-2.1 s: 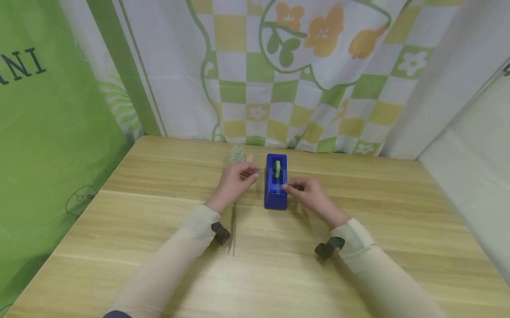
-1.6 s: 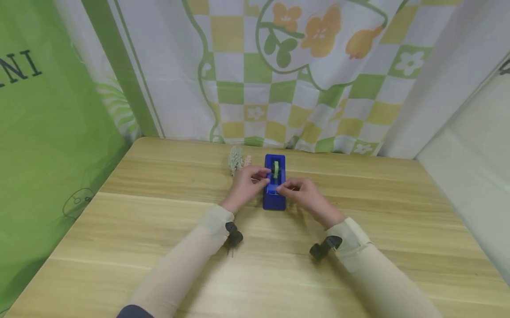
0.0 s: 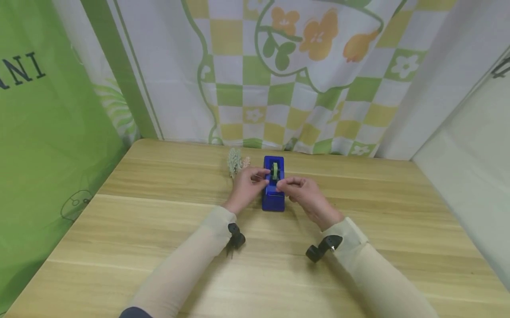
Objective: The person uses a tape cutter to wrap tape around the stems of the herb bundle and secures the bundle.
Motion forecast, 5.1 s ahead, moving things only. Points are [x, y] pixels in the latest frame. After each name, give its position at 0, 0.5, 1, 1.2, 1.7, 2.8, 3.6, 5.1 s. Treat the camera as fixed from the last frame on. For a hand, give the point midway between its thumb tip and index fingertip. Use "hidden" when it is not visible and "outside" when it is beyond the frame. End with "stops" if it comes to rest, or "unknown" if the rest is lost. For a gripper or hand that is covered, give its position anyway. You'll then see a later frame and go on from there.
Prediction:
right hand: [281, 185] [284, 186] [280, 195] [280, 197] [280, 202] [280, 214] [280, 223] [281, 238]

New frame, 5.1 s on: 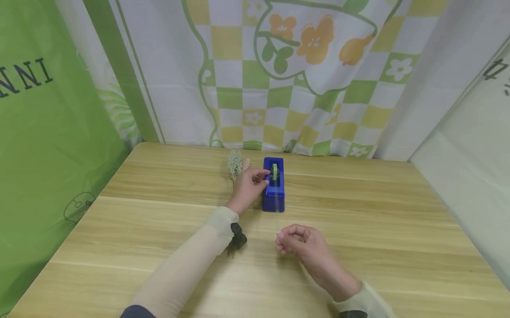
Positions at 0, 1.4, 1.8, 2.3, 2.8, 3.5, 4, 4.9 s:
bundle of green and pink herb sprigs: [236, 167] [236, 167] [238, 180] [239, 180] [235, 175] [237, 158] [231, 156] [247, 164]
left hand: [273, 177] [238, 189] [241, 204] [237, 205] [236, 195] [234, 180] [230, 182] [227, 196]

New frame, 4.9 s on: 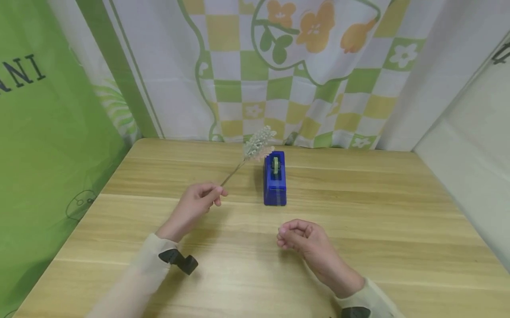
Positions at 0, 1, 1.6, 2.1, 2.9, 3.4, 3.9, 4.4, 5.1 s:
bundle of green and pink herb sprigs: [244, 160] [239, 219] [264, 217] [290, 214] [315, 215] [319, 219] stops
left hand: [228, 191] [204, 236] [230, 232] [257, 227] [278, 225] [280, 228] [280, 229] [278, 229] [281, 221]

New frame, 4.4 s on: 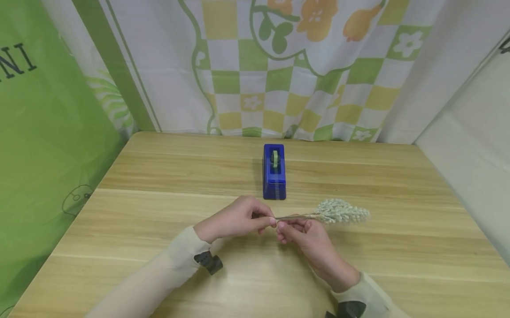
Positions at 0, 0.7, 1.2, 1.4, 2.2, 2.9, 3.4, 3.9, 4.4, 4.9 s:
bundle of green and pink herb sprigs: [318, 215] [317, 216] [314, 216] [314, 216] [314, 219] [335, 213] stops
right hand: [281, 224] [281, 224] [280, 222] [279, 223] [276, 242] [284, 216] stops

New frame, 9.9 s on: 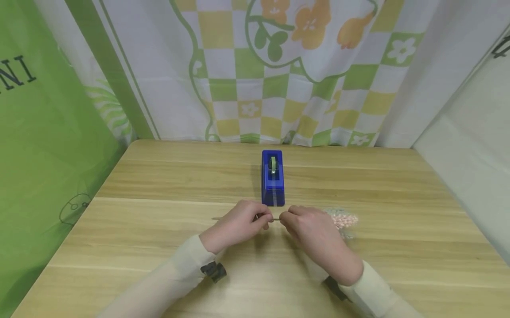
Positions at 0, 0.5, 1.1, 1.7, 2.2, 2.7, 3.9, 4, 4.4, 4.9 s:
bundle of green and pink herb sprigs: [338, 220] [336, 217] [336, 218] [335, 218] [335, 216] [335, 217] [334, 211] [335, 209] [333, 209] [335, 213]
right hand: [287, 221] [286, 221] [284, 218] [285, 218] [284, 216] [285, 216] stops

